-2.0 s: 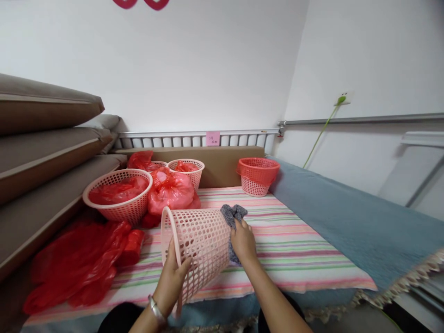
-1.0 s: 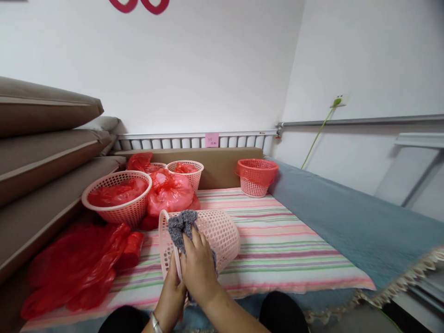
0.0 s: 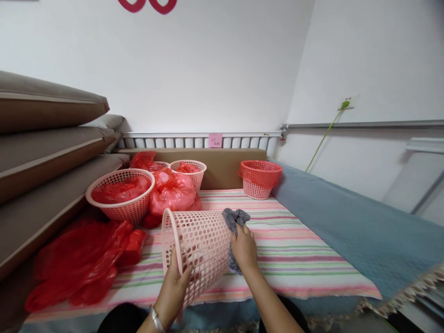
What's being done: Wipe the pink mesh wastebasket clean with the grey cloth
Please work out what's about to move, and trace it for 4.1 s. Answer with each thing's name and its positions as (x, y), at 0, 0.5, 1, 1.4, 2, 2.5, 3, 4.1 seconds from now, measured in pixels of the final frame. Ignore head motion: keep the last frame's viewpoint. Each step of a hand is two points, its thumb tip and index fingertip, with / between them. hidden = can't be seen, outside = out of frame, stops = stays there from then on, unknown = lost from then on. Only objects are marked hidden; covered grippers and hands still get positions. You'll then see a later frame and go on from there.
grey cloth: (235, 225) (182, 226) (234, 222) (234, 224) (185, 226) (189, 227) (234, 224) (186, 224)
left hand: (194, 255)/(182, 237) (193, 268)/(179, 242) (194, 275)/(185, 251) (194, 254)/(185, 234) (193, 260)/(180, 237) (194, 262)/(183, 241) stops
right hand: (235, 232)/(235, 222) (185, 245)/(178, 229) (237, 230)/(235, 220) (237, 233)/(235, 222) (192, 244)/(187, 228) (198, 245)/(192, 227) (237, 234)/(235, 223) (193, 241)/(188, 225)

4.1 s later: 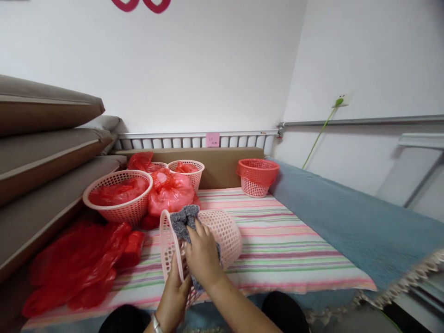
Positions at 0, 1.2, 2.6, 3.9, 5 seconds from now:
grey cloth: (185, 224) (224, 222) (234, 222) (232, 220) (188, 226)
right hand: (192, 240)/(186, 225) (222, 230)/(221, 221) (237, 232)/(235, 221) (234, 228)/(232, 218) (199, 245)/(193, 227)

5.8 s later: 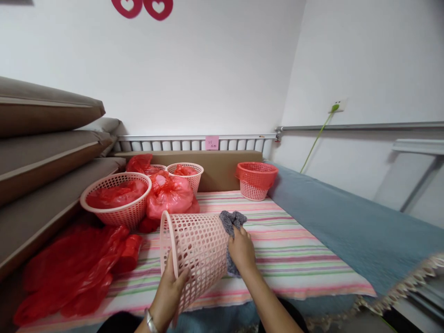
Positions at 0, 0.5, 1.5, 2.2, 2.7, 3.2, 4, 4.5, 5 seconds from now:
grey cloth: (232, 226) (182, 231) (220, 227) (222, 223) (232, 226) (196, 228) (231, 224) (228, 224) (182, 229)
left hand: (189, 260)/(179, 241) (191, 272)/(179, 245) (192, 258)/(182, 238) (192, 267)/(179, 247) (194, 265)/(180, 242) (193, 265)/(180, 242) (194, 274)/(182, 249) (190, 261)/(176, 242) unknown
right hand: (232, 235)/(231, 225) (184, 254)/(178, 234) (220, 239)/(218, 226) (224, 234)/(221, 221) (235, 237)/(233, 225) (201, 243)/(198, 229) (235, 232)/(233, 222) (227, 235)/(227, 224) (183, 250)/(179, 233)

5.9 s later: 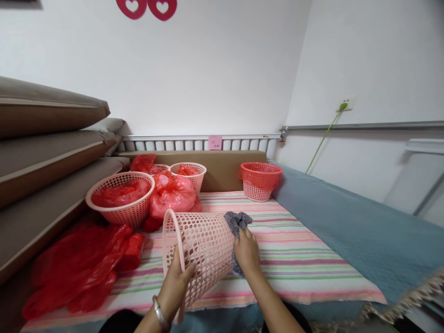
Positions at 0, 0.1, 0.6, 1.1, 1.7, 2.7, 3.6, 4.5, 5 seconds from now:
grey cloth: (237, 227) (236, 227) (187, 234) (232, 223) (200, 227) (231, 224) (199, 231) (185, 240) (227, 221)
left hand: (195, 257)/(183, 236) (195, 259)/(182, 239) (196, 270)/(185, 244) (203, 280)/(193, 253) (200, 270)/(187, 244) (202, 269)/(186, 241) (204, 275)/(192, 247) (197, 284)/(197, 269) (197, 289)/(198, 265)
right hand: (239, 237)/(238, 225) (236, 237)/(235, 225) (191, 260)/(183, 239) (235, 231)/(234, 220) (206, 240)/(202, 226) (235, 235)/(233, 223) (210, 249)/(204, 231) (188, 271)/(182, 247) (229, 232)/(228, 220)

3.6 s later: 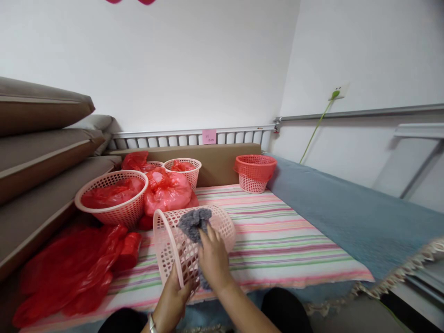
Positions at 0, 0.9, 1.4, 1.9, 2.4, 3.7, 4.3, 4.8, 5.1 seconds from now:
pink mesh wastebasket: (191, 245) (191, 244) (187, 248) (187, 249) (189, 242) (186, 245) (185, 251) (180, 251) (183, 246)
grey cloth: (194, 227) (180, 237) (222, 215) (225, 220) (179, 229) (178, 235) (226, 218) (212, 222) (174, 237)
left hand: (199, 271)/(187, 243) (193, 279)/(193, 264) (194, 284)/(195, 260) (192, 264)/(182, 239) (196, 270)/(190, 244) (195, 284)/(193, 256) (197, 295)/(198, 264) (194, 276)/(184, 246) (196, 280)/(195, 258)
right hand: (206, 244)/(199, 226) (183, 267)/(177, 244) (225, 226)/(223, 213) (227, 229)/(224, 217) (188, 252)/(178, 233) (186, 264)/(177, 241) (230, 226)/(228, 215) (216, 236)/(213, 222) (180, 266)/(172, 244)

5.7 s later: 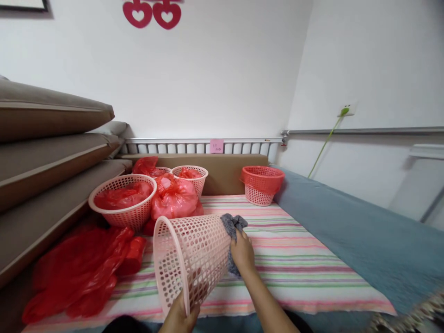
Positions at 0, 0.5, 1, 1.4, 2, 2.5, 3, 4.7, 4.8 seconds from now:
grey cloth: (233, 229) (200, 233) (207, 227) (233, 227) (184, 244) (234, 230) (213, 233) (183, 250) (184, 249)
left hand: (202, 298)/(203, 270) (202, 301)/(205, 278) (201, 309)/(201, 277) (207, 305)/(202, 265) (203, 296)/(201, 274) (205, 316)/(207, 286) (206, 296)/(204, 270) (200, 308)/(202, 287) (200, 308)/(202, 287)
right hand: (235, 238)/(234, 227) (207, 253)/(201, 234) (214, 241)/(209, 226) (236, 237)/(234, 226) (193, 277)/(183, 252) (235, 239)/(233, 227) (216, 249)/(214, 234) (190, 285)/(181, 258) (191, 284)/(181, 258)

